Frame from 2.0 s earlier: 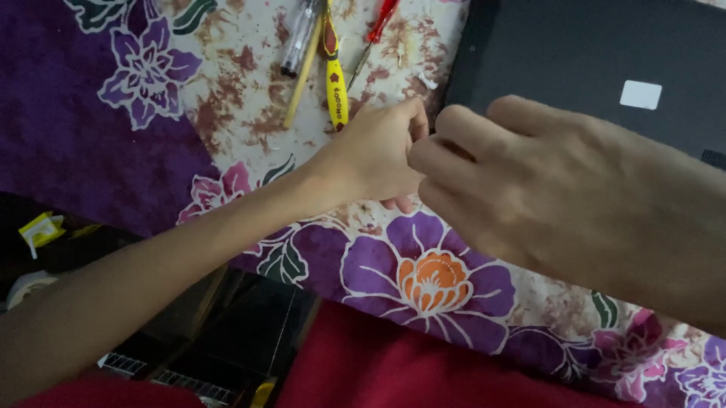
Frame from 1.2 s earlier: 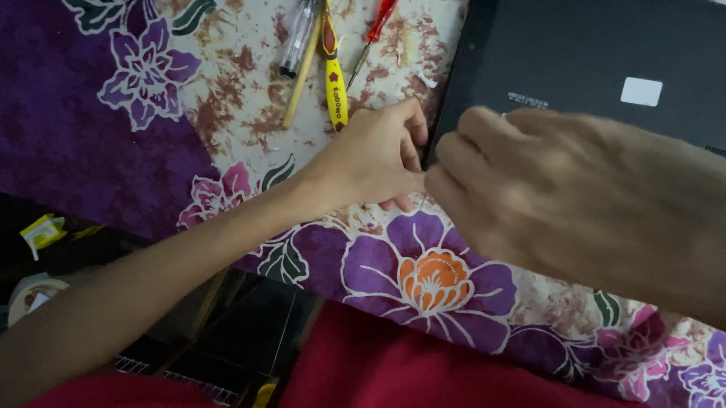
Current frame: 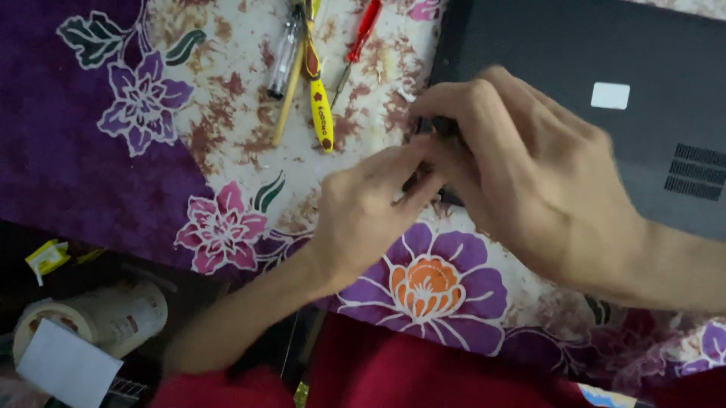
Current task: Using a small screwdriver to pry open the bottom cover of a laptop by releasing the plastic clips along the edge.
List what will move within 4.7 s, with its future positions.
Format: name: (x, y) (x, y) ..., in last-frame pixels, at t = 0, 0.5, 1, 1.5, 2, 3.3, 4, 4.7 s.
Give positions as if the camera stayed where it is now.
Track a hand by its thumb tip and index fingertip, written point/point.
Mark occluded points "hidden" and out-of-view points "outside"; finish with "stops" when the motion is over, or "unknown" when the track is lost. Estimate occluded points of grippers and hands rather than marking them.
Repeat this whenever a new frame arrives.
orange and black screwdriver: (442, 127) hidden hidden hidden hidden hidden hidden (431, 171)
left hand: (442, 173)/(429, 143) (426, 182)/(425, 173) (451, 180)/(444, 166) (435, 199)/(463, 182) (426, 189)/(446, 173) (419, 186)/(406, 191) (430, 186)/(417, 193) (433, 192)/(427, 191)
right hand: (425, 141)/(429, 112) (472, 208)/(426, 195) (449, 192)/(493, 170) (473, 201)/(505, 190) (479, 157)/(478, 162) (463, 200)/(389, 183) (460, 167)/(440, 163) (463, 188)/(443, 184)

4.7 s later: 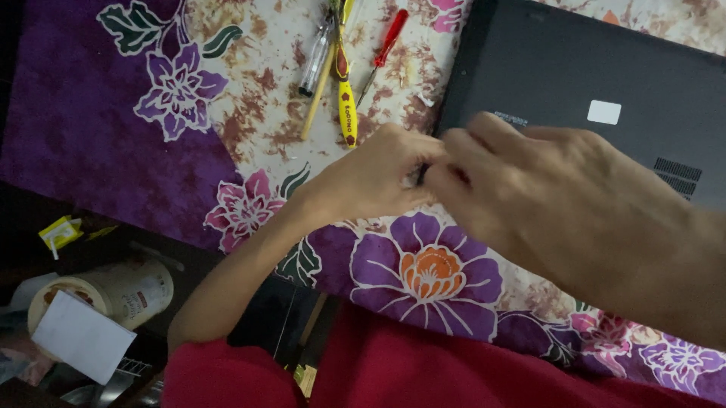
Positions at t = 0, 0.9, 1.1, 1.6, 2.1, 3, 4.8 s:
black laptop: (596, 120) (596, 120) (596, 120) (596, 120) (596, 120) (616, 128) (721, 218)
orange and black screwdriver: (456, 173) (451, 178) (468, 177) (523, 176) (562, 184) hidden (446, 186)
left hand: (453, 191)/(448, 190) (459, 192)/(458, 179) (465, 184)/(480, 159) (488, 206)/(474, 152) (467, 202)/(463, 157) (472, 126)/(469, 72) (522, 120)/(531, 74)
right hand: (482, 190)/(466, 185) (465, 205)/(477, 174) (500, 191)/(449, 178) (509, 199)/(496, 174) (562, 214)/(573, 206) (716, 205)/outside unknown

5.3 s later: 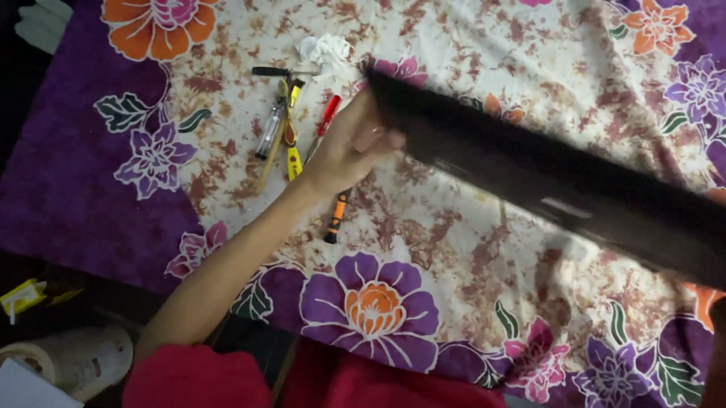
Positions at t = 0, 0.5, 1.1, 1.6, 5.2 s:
black laptop: (556, 181) (533, 171) (512, 178) (504, 188) (493, 190)
clear-handled screwdriver: (272, 127) (272, 127) (272, 127) (272, 127) (359, 211)
left hand: (410, 143)/(415, 109) (377, 188)/(380, 152) (379, 215)/(373, 176) (373, 223)/(367, 200) (357, 229)/(351, 204)

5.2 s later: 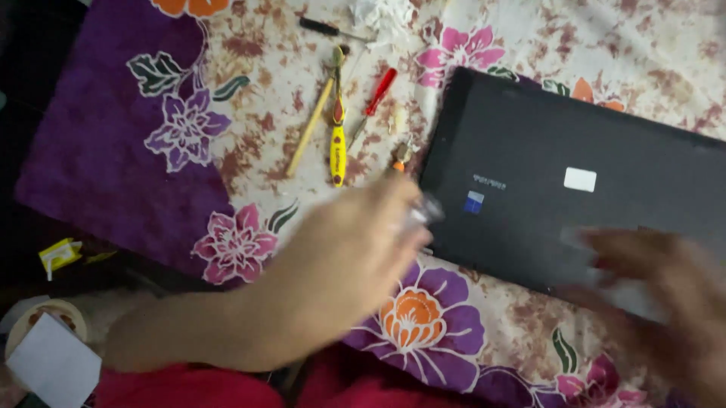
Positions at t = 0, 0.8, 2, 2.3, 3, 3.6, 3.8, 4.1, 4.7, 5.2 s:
orange and black screwdriver: (399, 165) (399, 165) (399, 165) (399, 165) (399, 165) (345, 210) (326, 205) (245, 230) outside outside
clear-handled screwdriver: (422, 212) (478, 211) (455, 236) (468, 176) (498, 214) (394, 203) (475, 134) stops
left hand: (419, 234)/(414, 203) (404, 245)/(407, 229) (406, 245)/(408, 228) (406, 245)/(406, 231) (398, 246)/(386, 217) (337, 228)/(353, 196) (337, 205)/(342, 198) (269, 231)/(267, 205) (704, 214)/(706, 218) outside
right hand: (538, 306)/(550, 243) (430, 236)/(429, 231) (415, 244)/(431, 247) (424, 216)/(435, 221) (452, 221)/(449, 208) (399, 176)/(386, 159) (388, 171)/(379, 153) (389, 187)/(371, 156) outside outside

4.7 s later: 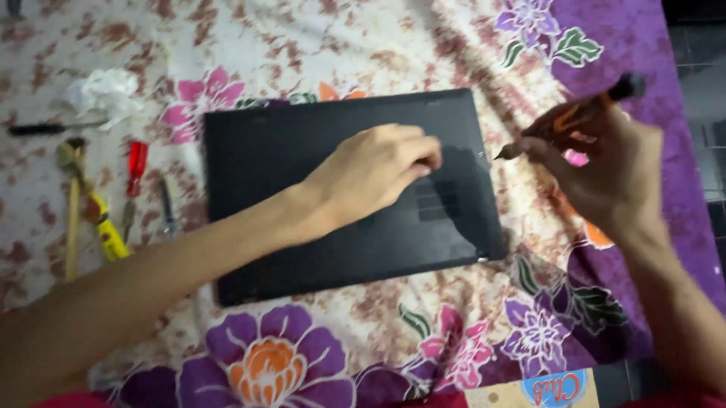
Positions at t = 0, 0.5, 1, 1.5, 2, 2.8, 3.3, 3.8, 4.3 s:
orange and black screwdriver: (569, 117) (553, 125) (554, 153) (552, 135) (547, 128) (517, 138) (534, 116) (524, 126) (533, 130)
left hand: (428, 168)/(430, 170) (473, 138)/(486, 135) (473, 141)/(486, 146) (466, 138)/(479, 146) (489, 158)/(543, 86) (513, 159)/(528, 133) (515, 138)/(514, 124) (533, 143)/(522, 116) (538, 158)/(544, 110)
right hand: (517, 148)/(547, 121) (504, 147)/(527, 129) (518, 163)/(524, 151) (508, 152)/(529, 136) (516, 154)/(502, 148) (554, 137)/(552, 120) (526, 140)/(565, 129) (549, 129)/(540, 106) (579, 139)/(548, 118)

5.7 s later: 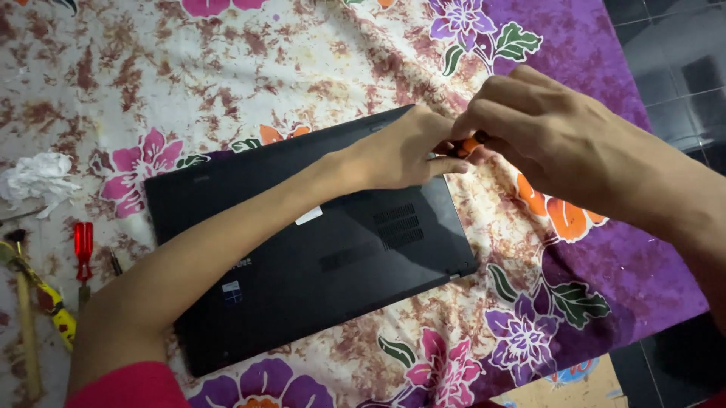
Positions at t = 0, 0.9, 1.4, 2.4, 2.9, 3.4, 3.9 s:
left hand: (469, 171)/(467, 159) (474, 174)/(470, 162) (480, 169)/(469, 162) (482, 164)/(470, 161) (448, 175)/(465, 154) (456, 180)/(449, 167) (454, 184)/(451, 164)
right hand: (484, 144)/(460, 135) (492, 138)/(477, 134) (471, 153)/(477, 130) (486, 148)/(470, 139) (482, 137)/(477, 136) (481, 152)/(485, 117) (483, 147)/(498, 135)

